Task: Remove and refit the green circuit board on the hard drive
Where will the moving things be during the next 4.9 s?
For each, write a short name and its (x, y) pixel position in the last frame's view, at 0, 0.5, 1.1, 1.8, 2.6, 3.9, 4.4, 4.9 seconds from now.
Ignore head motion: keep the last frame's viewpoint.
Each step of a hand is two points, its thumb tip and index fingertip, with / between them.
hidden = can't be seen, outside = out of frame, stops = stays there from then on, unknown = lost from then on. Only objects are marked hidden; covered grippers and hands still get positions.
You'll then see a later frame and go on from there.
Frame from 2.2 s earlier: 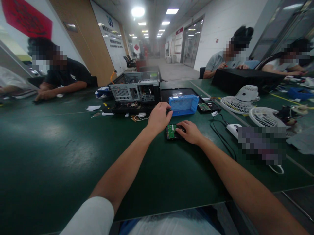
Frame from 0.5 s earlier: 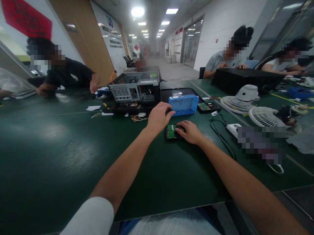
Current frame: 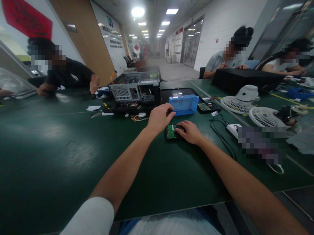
small dark-handled screwdriver: (168, 114) (167, 114) (168, 114) (149, 103) (122, 137) (142, 132) (144, 135) (144, 136)
left hand: (175, 113)/(174, 111) (175, 113)/(174, 110) (177, 113)/(175, 110) (159, 100)/(159, 98) (141, 129)/(140, 128) (163, 126)/(163, 127) (166, 130)/(166, 130) (165, 130)/(165, 130)
right hand: (177, 129)/(176, 126) (177, 129)/(176, 126) (177, 129)/(177, 126) (177, 129)/(177, 124) (184, 122)/(188, 126) (187, 130)/(190, 134) stops

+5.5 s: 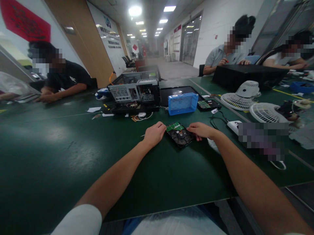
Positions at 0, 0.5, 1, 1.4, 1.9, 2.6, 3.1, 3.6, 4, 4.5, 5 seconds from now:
small dark-handled screwdriver: (144, 135) (144, 136) (141, 136) (143, 140) (148, 131) (155, 118) (159, 105) (161, 107) (162, 109) (162, 111) (161, 113)
left hand: (166, 129)/(166, 129) (165, 129)/(166, 127) (163, 128)/(161, 128) (167, 128)/(165, 131) (167, 129)/(166, 131) (156, 119)/(158, 109) (162, 107)/(161, 98) (163, 109)/(163, 100) (165, 111)/(164, 104) (165, 113)/(165, 105) (165, 112)/(168, 105)
right hand: (187, 129)/(190, 132) (186, 129)/(190, 133) (187, 129)/(188, 132) (185, 131)/(183, 125) (179, 126)/(181, 123) (177, 125)/(182, 124) (177, 124)/(182, 124) (176, 127)/(181, 124) stops

